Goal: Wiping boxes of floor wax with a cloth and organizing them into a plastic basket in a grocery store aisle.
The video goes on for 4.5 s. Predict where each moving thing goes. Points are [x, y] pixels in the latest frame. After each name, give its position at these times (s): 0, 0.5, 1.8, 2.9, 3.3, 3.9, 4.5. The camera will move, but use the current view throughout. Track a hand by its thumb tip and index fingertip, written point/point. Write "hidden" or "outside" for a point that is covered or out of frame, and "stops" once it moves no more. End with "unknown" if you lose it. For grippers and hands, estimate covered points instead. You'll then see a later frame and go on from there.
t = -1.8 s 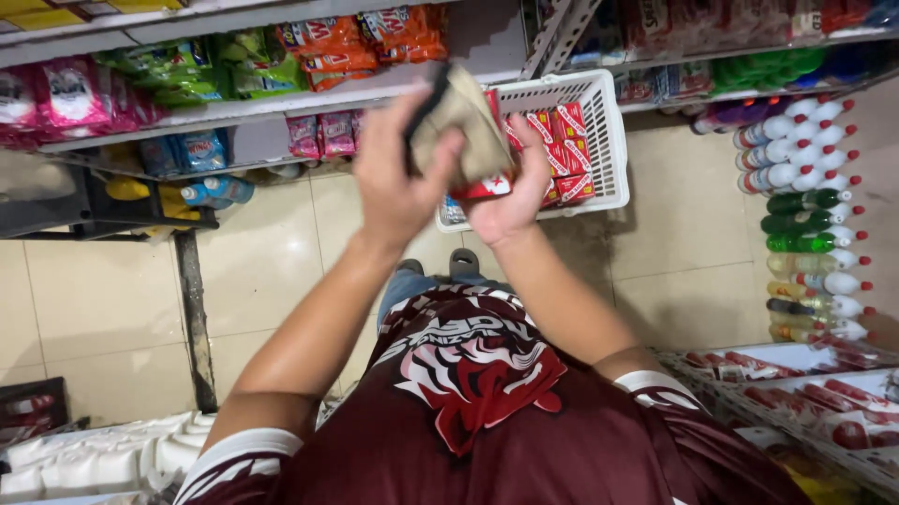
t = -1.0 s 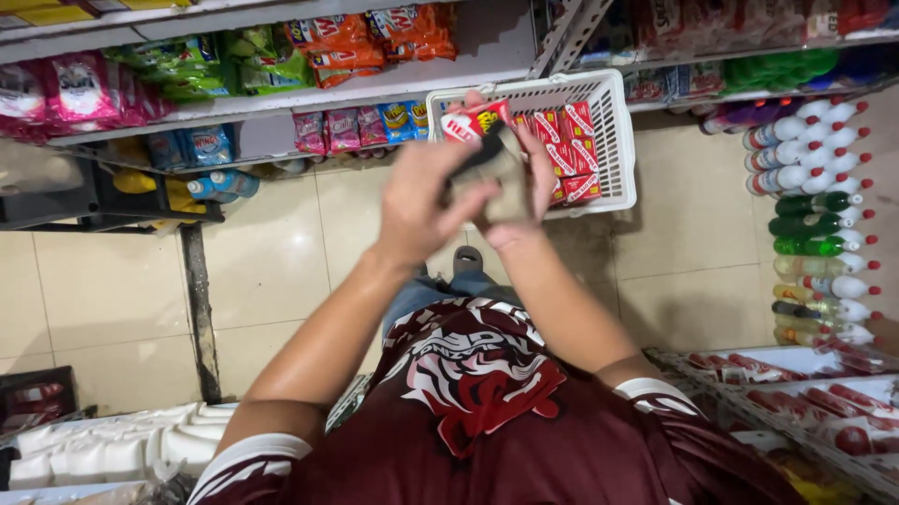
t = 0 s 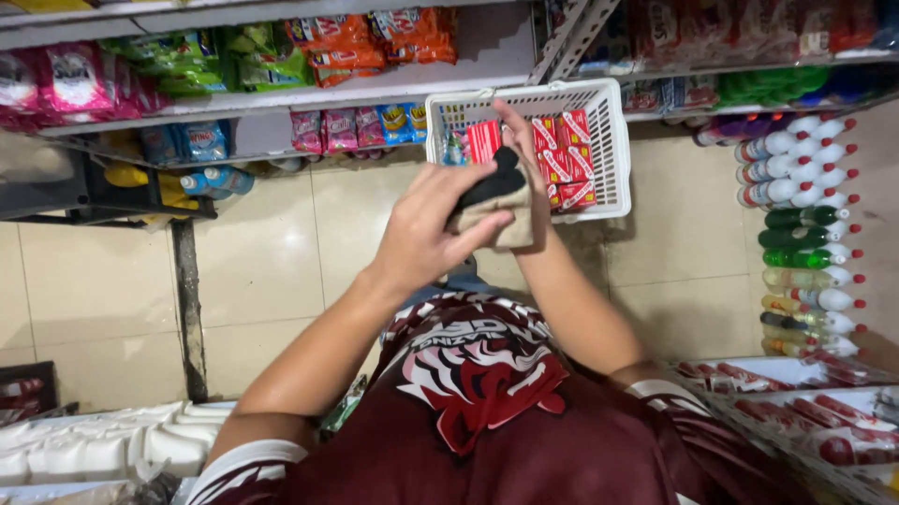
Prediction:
beige cloth with black trim: [496, 199] [505, 201] [495, 156] [496, 178] [472, 141] [476, 138] [485, 136]
red floor wax box: [483, 144] [493, 141] hidden [500, 120] [501, 183] [496, 192] [500, 195]
left hand: [503, 211]/[488, 162] [510, 218]/[496, 169] [498, 171]/[474, 124] [497, 193]/[482, 148] [480, 163]/[447, 112] [481, 157]/[448, 103] [490, 159]/[460, 111]
right hand: [506, 139]/[490, 108] [512, 130]/[487, 105] [520, 138]/[504, 99] [539, 111]/[497, 87] [520, 128]/[479, 117] [521, 127]/[481, 108] [522, 128]/[486, 114]

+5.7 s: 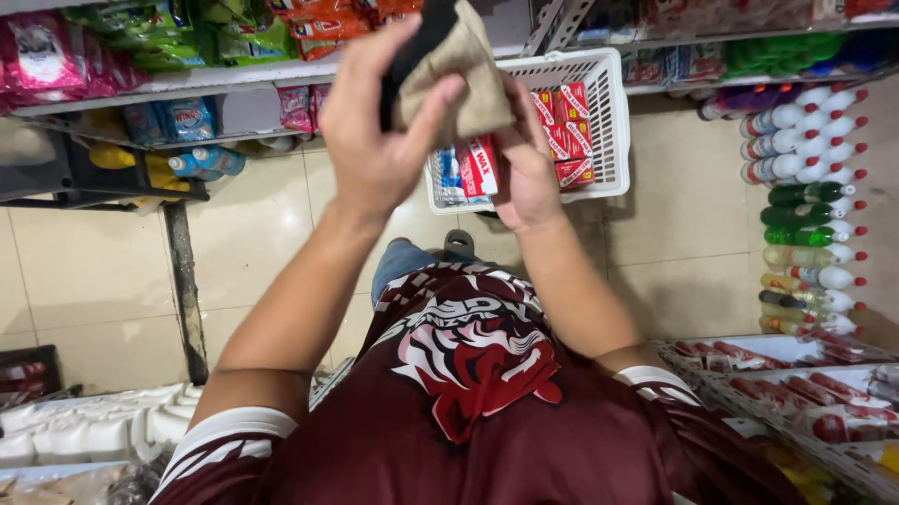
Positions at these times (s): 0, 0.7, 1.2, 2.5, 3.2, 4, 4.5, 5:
beige cloth with black trim: [447, 67] [450, 70] [477, 117] [455, 103] [476, 109] [524, 79] [506, 124] [513, 127]
red floor wax box: [479, 157] [511, 137] [517, 128] [503, 115] [518, 151] [534, 188] [531, 95] [530, 75]
left hand: [462, 86]/[418, 26] [467, 73]/[419, 18] [486, 132]/[457, 80] [461, 121]/[420, 68] [485, 122]/[461, 53] [531, 84]/[508, 11] [515, 141]/[484, 84] [515, 152]/[493, 104]
right hand: [491, 127]/[499, 73] [564, 99]/[513, 78] [535, 93]/[492, 81] [533, 99]/[482, 76] [484, 189]/[538, 75] [540, 167]/[536, 102] [534, 94]/[494, 94] [551, 64]/[494, 95]

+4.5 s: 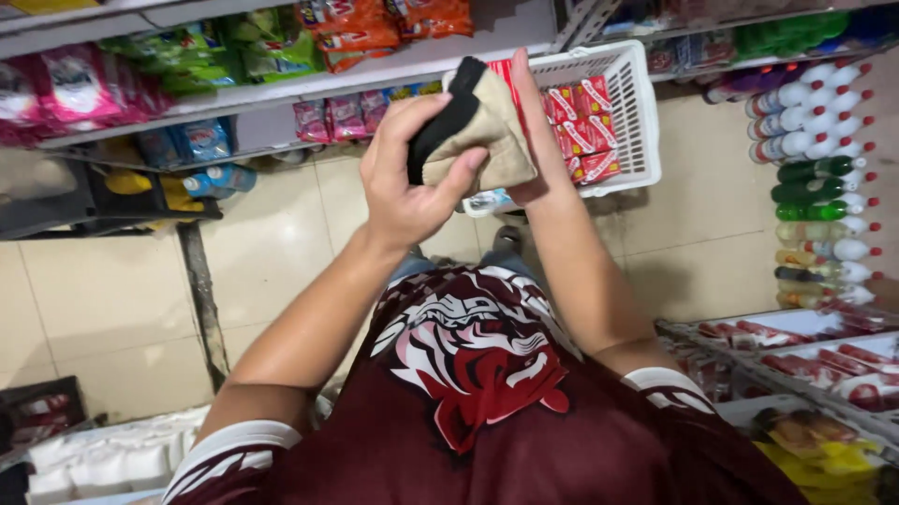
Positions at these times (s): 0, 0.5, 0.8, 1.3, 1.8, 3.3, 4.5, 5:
beige cloth with black trim: [473, 129] [484, 131] [417, 90] [361, 89] [457, 125] outside [438, 133] [432, 160]
red floor wax box: [508, 98] [504, 79] [471, 152] [478, 128] [516, 78] outside hidden hidden
left hand: [486, 145]/[447, 93] [491, 156]/[460, 111] [419, 101]/[372, 52] [329, 86]/[356, 40] [438, 109]/[454, 80] outside [432, 113]/[454, 122] [422, 152]/[450, 152]
right hand: [510, 97]/[473, 100] [522, 67]/[471, 102] [496, 84]/[458, 81] [507, 95]/[446, 75] [578, 49]/[518, 47] outside [579, 38]/[581, 47] [563, 40]/[574, 30]

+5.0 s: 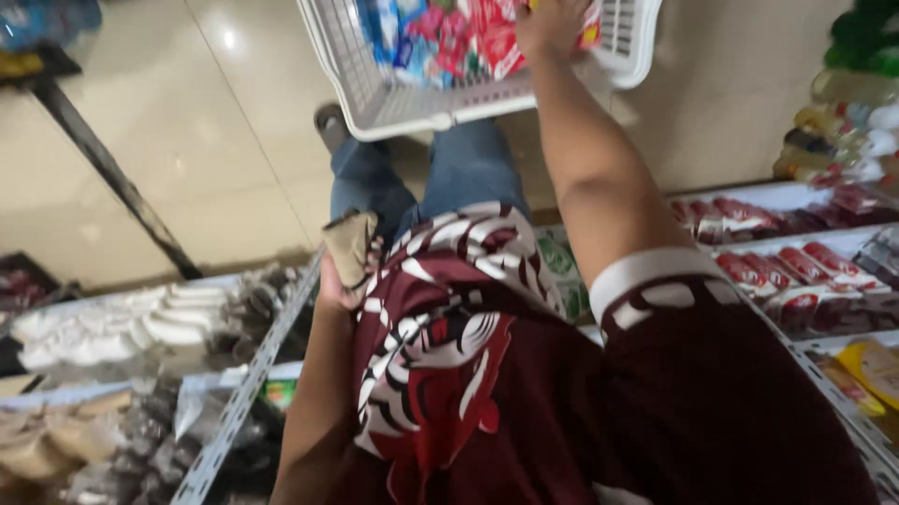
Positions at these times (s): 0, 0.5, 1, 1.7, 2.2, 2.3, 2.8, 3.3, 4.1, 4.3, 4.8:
beige cloth with black trim: [350, 247] [349, 248] [321, 239] [197, 427] [53, 494] [146, 499] outside outside outside outside outside
red floor wax box: hidden [494, 0] [394, 164] [288, 370] [253, 358] [248, 368] [221, 423] [147, 427] [201, 384] [259, 436] [270, 446]
left hand: [336, 237]/[371, 231] [341, 237]/[371, 228] [287, 241]/[302, 196] [193, 426]/[112, 409] [85, 482]/outside [165, 479]/outside [76, 488]/outside outside [225, 496]/outside outside outside
right hand: [527, 9]/outside [483, 11]/outside [457, 146]/[399, 81] [290, 316]/[213, 296] [250, 301]/[170, 307] [222, 345]/[115, 320] [171, 375]/[54, 366] [99, 393]/outside [232, 404]/[81, 304] [262, 390]/[163, 388] [244, 403]/[113, 369]

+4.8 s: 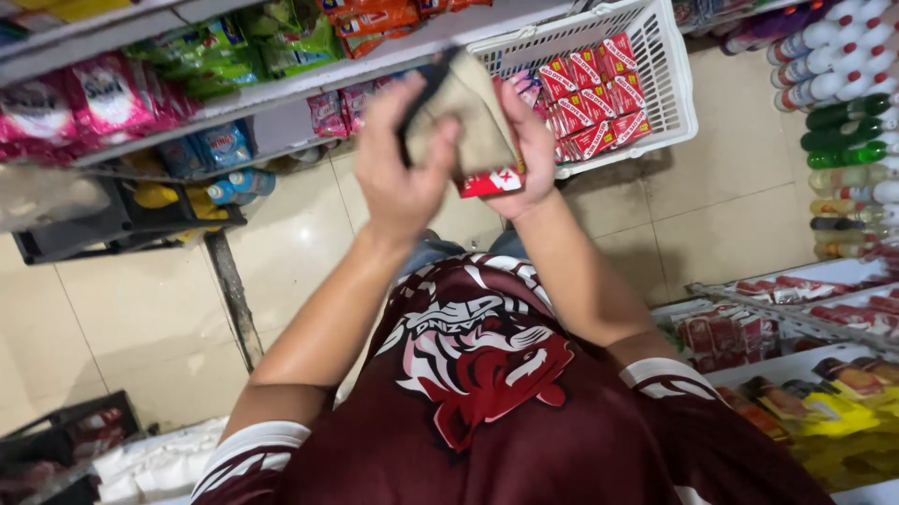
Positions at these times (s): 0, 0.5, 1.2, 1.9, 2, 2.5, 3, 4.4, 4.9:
beige cloth with black trim: [461, 115] [440, 127] [348, 83] [454, 145] [458, 161] [489, 151] [447, 142] [455, 118] [493, 157]
red floor wax box: [492, 171] [490, 151] [436, 145] [469, 93] [469, 99] [497, 92] [453, 84] hidden [493, 98]
left hand: [456, 123]/[418, 84] [438, 135]/[400, 101] [353, 101]/[300, 70] [443, 158]/[407, 119] [454, 164]/[421, 124] [478, 160]/[447, 117] [439, 153]/[398, 119] [478, 143]/[432, 80] [517, 189]/[480, 114]
right hand: [509, 85]/[449, 67] [491, 90]/[429, 77] [449, 78]/[404, 90] [492, 64]/[423, 43] [502, 69]/[434, 45] [526, 64]/[455, 42] [472, 51]/[404, 39] [495, 91]/[472, 56] [521, 96]/[500, 70]

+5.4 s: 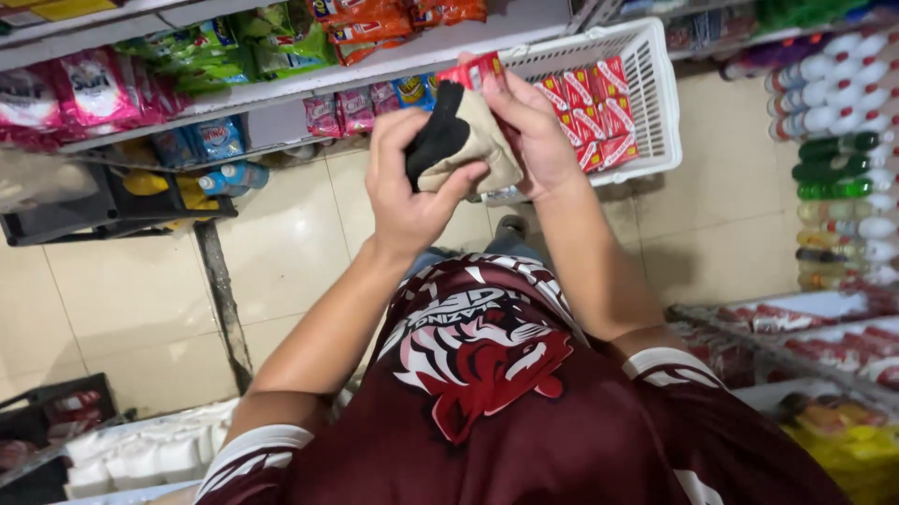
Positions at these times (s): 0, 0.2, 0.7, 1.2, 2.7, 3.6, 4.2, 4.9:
beige cloth with black trim: [464, 140] [429, 98] [432, 109] [434, 100] [492, 110] [441, 85] [432, 52] [514, 79]
red floor wax box: [475, 74] [491, 126] [488, 105] [485, 123] [528, 99] [486, 146] [493, 114] [548, 147]
left hand: [481, 158]/[428, 114] [455, 111]/[399, 72] [456, 122]/[399, 93] [446, 111]/[396, 78] [502, 131]/[458, 86] [450, 117]/[410, 53] [438, 74]/[403, 16] [522, 96]/[498, 51]
right hand: [487, 90]/[465, 71] [486, 98]/[463, 88] [521, 70]/[482, 32] [502, 76]/[459, 37] [539, 76]/[501, 41] [479, 86]/[466, 49] [513, 101]/[504, 16] [588, 116]/[553, 59]

